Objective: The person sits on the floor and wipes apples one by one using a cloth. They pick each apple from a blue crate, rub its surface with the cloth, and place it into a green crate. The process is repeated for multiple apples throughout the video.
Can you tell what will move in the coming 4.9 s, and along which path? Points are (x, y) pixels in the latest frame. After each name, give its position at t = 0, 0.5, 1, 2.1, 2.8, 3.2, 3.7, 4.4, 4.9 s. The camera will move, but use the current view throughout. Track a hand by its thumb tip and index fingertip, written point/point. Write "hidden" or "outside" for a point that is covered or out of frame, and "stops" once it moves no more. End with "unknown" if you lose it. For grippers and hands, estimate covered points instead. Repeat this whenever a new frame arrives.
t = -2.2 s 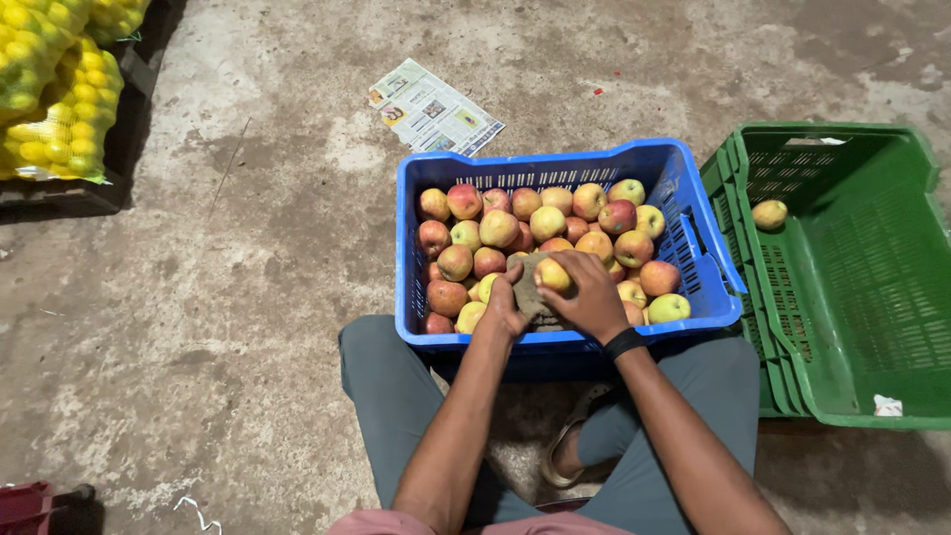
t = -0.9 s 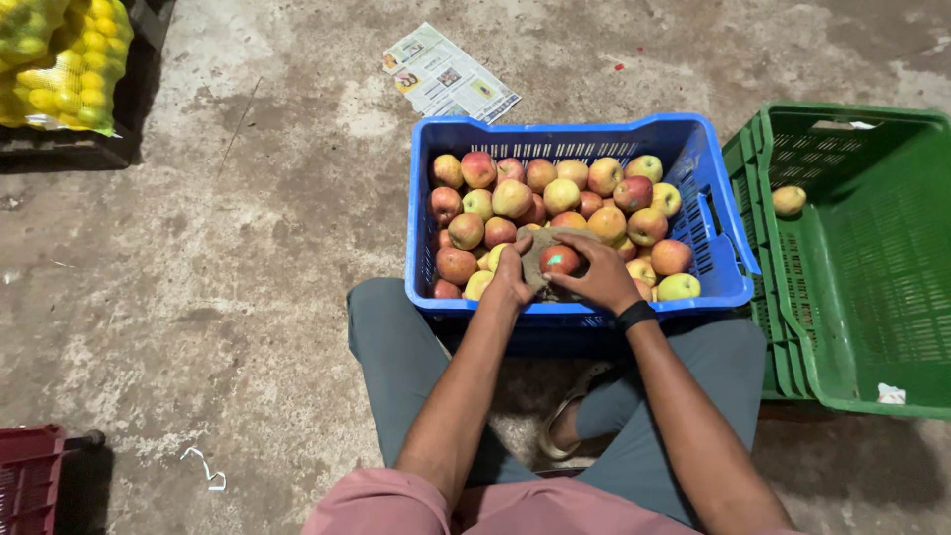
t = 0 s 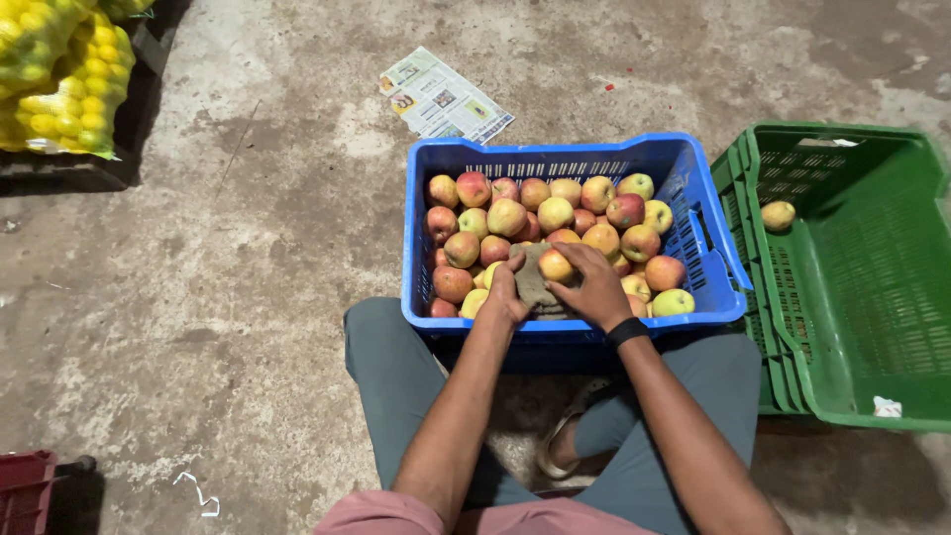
right hand: (550, 285)/(556, 245) (552, 278)/(566, 234) (548, 281)/(562, 243) (549, 279)/(557, 241) (543, 290)/(550, 250) (542, 304)/(538, 255) (551, 287)/(560, 247) (548, 294)/(553, 246) (546, 295)/(554, 245)

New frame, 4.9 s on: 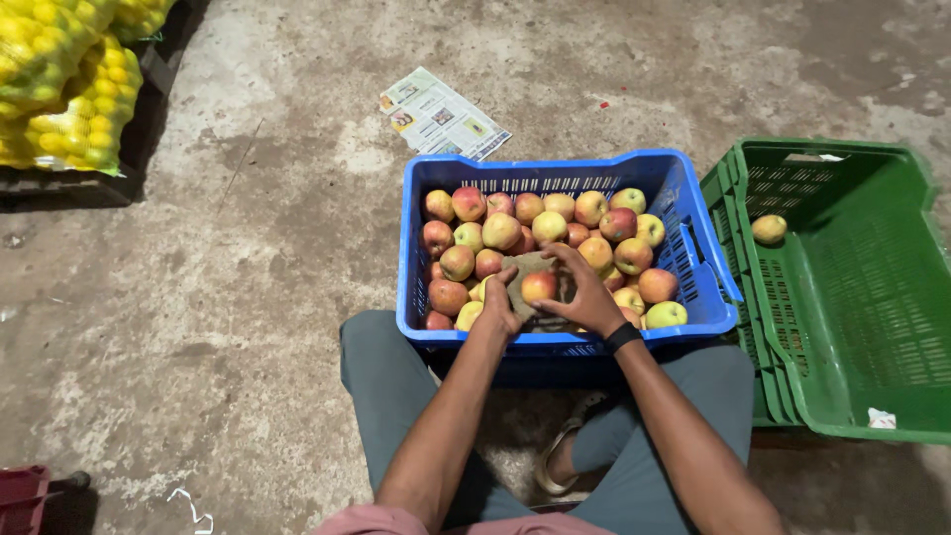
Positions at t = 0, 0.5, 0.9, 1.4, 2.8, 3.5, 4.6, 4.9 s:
folded grey-brown cloth: (526, 288) (537, 297) (528, 287) (547, 283) (547, 283) (535, 276) (532, 279) (524, 292)
red-yellow apple with sticker: (539, 288) (551, 273) (546, 289) (724, 273) hidden hidden hidden hidden
yellow-orange apple: (594, 254) (594, 254) (594, 254) (594, 254) hidden (538, 285) (535, 296) (539, 281)
right hand: (538, 304)/(546, 253) (549, 285)/(563, 255) (543, 308)/(543, 269) (718, 284)/(747, 242) (583, 260)/(566, 241) (538, 300)/(541, 265) (535, 303)/(541, 274) (532, 293)/(546, 260)

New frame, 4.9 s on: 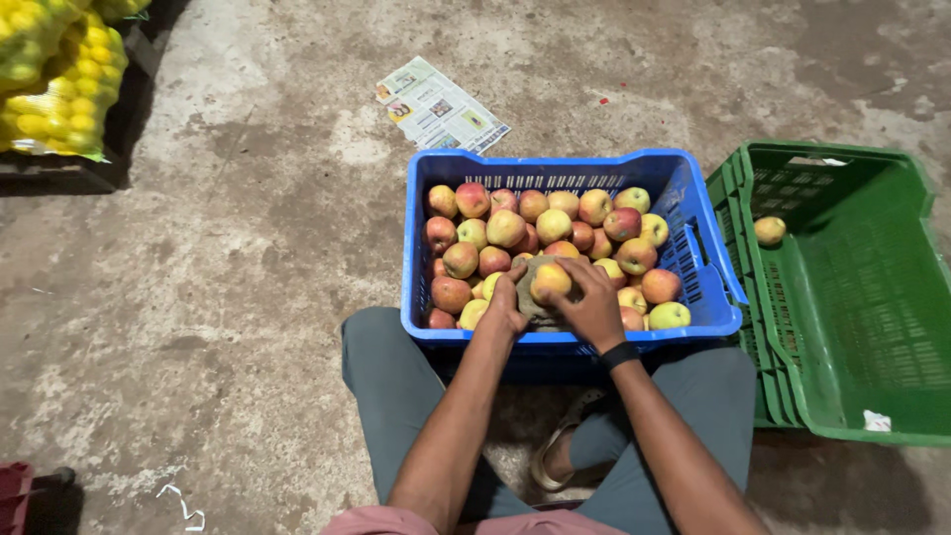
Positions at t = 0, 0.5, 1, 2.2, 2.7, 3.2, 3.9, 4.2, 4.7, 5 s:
right hand: (543, 294)/(558, 261) (547, 284)/(558, 246) (553, 281)/(563, 252) (545, 287)/(566, 243) (546, 290)/(561, 243) (565, 270)/(573, 256) (546, 289)/(566, 243) (548, 302)/(555, 269) (553, 287)/(566, 256) (564, 279)/(569, 252)

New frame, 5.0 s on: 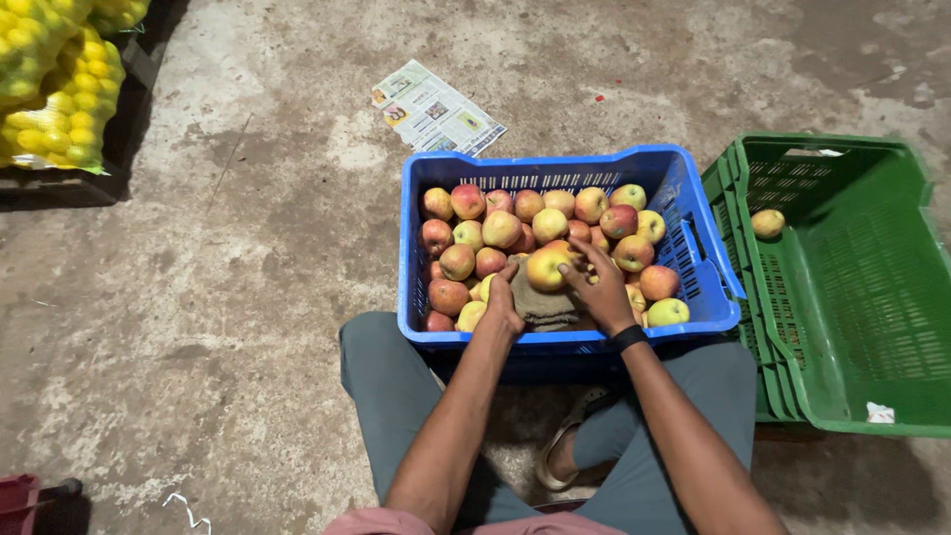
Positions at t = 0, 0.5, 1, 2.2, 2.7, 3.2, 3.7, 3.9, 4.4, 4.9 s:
yellow-orange apple: (548, 269) (541, 290) (544, 284) (548, 285) (549, 277) (554, 282) (556, 268) (564, 274) (549, 264) (555, 258)
right hand: (558, 278)/(563, 251) (543, 309)/(546, 261) (543, 293)/(550, 258) (548, 297)/(555, 251) (538, 307)/(551, 259) (541, 303)/(551, 260) (548, 290)/(565, 245) (551, 283)/(569, 250) (549, 286)/(561, 245) (555, 288)/(573, 240)

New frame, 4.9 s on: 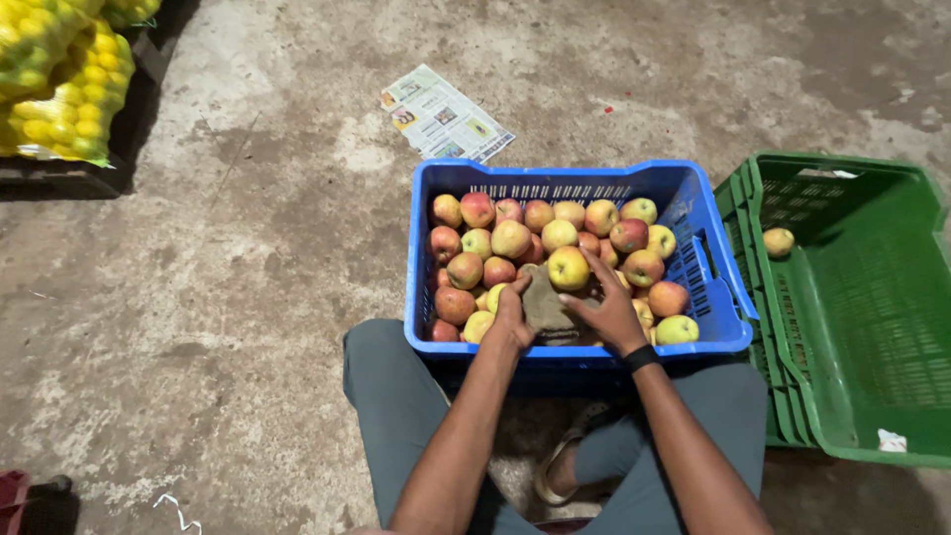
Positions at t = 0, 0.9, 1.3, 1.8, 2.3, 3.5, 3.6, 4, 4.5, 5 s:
yellow-orange apple: (568, 269) (571, 283) (567, 289) (562, 289) (558, 298) (559, 295) (561, 302) (575, 303) (584, 298) (569, 303)
right hand: (567, 299)/(587, 251) (558, 299)/(582, 253) (553, 306)/(573, 262) (560, 289)/(573, 262) (555, 320)/(564, 274) (551, 317)/(555, 276) (552, 324)/(548, 287) (556, 310)/(569, 270) (561, 314)/(579, 280) (559, 319)/(564, 278)

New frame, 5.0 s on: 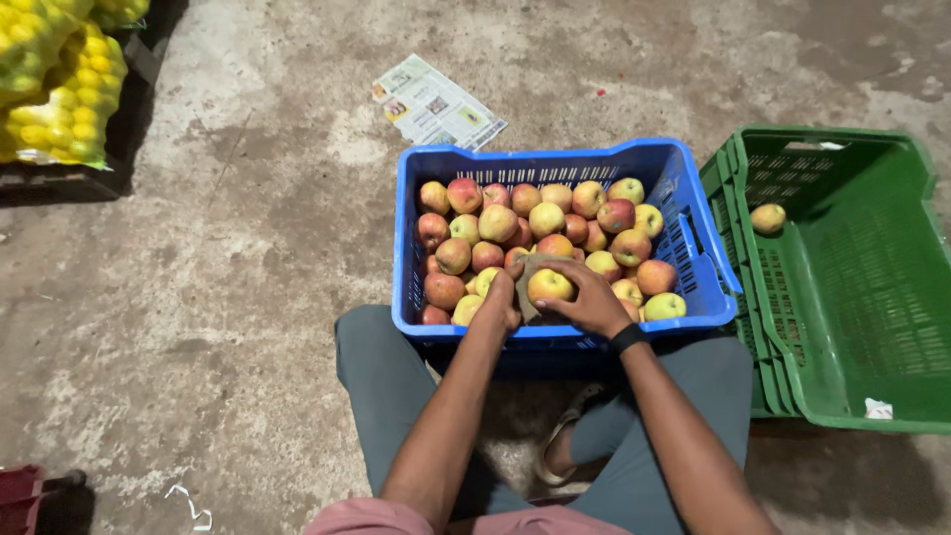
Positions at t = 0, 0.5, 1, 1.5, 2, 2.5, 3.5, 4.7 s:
folded grey-brown cloth: (530, 288) (550, 289) (552, 292) (554, 292) (549, 290) (551, 292) (536, 289) (534, 290)
yellow-orange apple: (550, 288) (725, 247) hidden hidden hidden hidden hidden hidden
yellow-green apple with red blush: (632, 248) (632, 248) (632, 248) (632, 248) (632, 248) (618, 252) (544, 297) (541, 295)
left hand: (521, 264)/(542, 266) (518, 264)/(539, 266) (521, 267)/(543, 270) (522, 266)/(540, 264) (542, 269)/(541, 263) (543, 278)/(538, 269) (530, 267)/(544, 269) (528, 271)/(545, 273)
right hand: (540, 304)/(544, 264) (768, 245)/(747, 225) (758, 320)/(775, 323) (803, 288)/(812, 285) (585, 307)/(594, 259) (608, 257)/(606, 239) (549, 297)/(549, 276) (540, 303)/(548, 275)

